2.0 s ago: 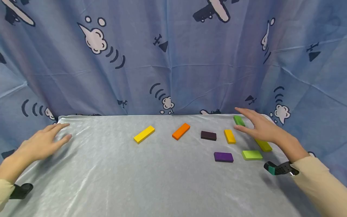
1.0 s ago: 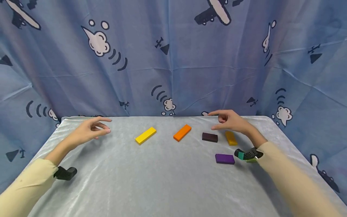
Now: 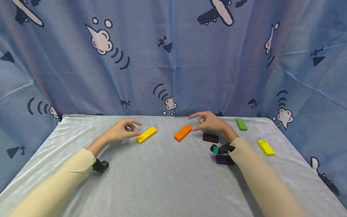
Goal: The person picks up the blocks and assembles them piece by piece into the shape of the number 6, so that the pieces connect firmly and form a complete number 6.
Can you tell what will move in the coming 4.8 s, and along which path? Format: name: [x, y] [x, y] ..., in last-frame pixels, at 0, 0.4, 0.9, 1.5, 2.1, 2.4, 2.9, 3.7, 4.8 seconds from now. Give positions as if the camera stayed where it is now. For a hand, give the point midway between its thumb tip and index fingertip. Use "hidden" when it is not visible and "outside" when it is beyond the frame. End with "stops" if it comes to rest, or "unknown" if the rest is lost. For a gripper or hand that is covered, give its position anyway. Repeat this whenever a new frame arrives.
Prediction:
orange block: [183, 133] [183, 133] [183, 133] [182, 133] [179, 127] [176, 124] [171, 123] [167, 123] [165, 125]
right hand: [197, 124] [193, 127] [192, 129] [192, 130] [190, 125] [186, 122] [182, 121] [177, 122] [176, 124]

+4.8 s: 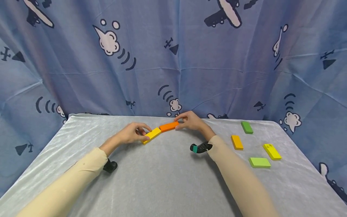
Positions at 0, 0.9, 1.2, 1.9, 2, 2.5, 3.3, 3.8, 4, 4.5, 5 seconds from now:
right hand: [181, 125] [183, 124] [182, 123] [182, 123] [182, 123] [182, 123] [186, 121] [193, 121] [197, 123] [215, 128] [226, 133]

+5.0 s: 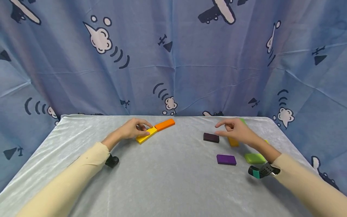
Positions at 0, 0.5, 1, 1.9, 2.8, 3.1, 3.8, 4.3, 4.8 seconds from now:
dark brown block: [211, 137] [211, 137] [211, 137] [211, 137] [208, 136] [204, 136] [193, 139] [187, 141] [187, 142]
right hand: [221, 131] [221, 136] [219, 137] [218, 138] [214, 138] [211, 137] [199, 139] [194, 141] unknown

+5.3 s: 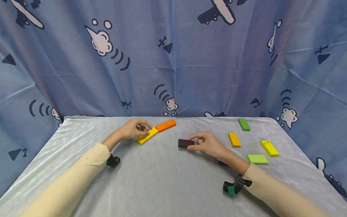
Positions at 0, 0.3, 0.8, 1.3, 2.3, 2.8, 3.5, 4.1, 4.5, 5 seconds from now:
dark brown block: [187, 143] [186, 144] [181, 145] [173, 146] [158, 147] [150, 147] stops
right hand: [193, 144] [193, 145] [188, 146] [180, 147] [165, 148] [157, 148] [155, 148] [157, 147] [172, 140] [193, 139]

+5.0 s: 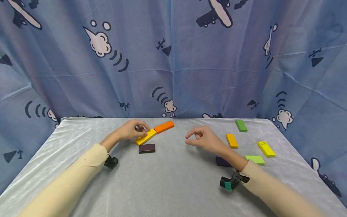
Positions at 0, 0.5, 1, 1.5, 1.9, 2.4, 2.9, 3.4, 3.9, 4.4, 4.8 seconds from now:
purple block: [224, 162] [224, 162] [224, 162] [224, 162] [224, 162] [224, 162] [224, 162] [226, 161] [224, 160] [215, 155] [204, 154]
right hand: [192, 140] [207, 142] [221, 144] [233, 150] [236, 152] [237, 155] [236, 160] [233, 161] [232, 161] [224, 156] [212, 154]

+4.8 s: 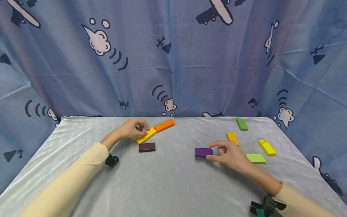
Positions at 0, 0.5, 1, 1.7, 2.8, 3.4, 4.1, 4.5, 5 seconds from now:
purple block: [204, 153] [195, 149] [188, 148] [180, 147] [170, 147] [167, 147] [164, 148] stops
right hand: [212, 153] [203, 150] [196, 148] [188, 148] [177, 149] [174, 148] stops

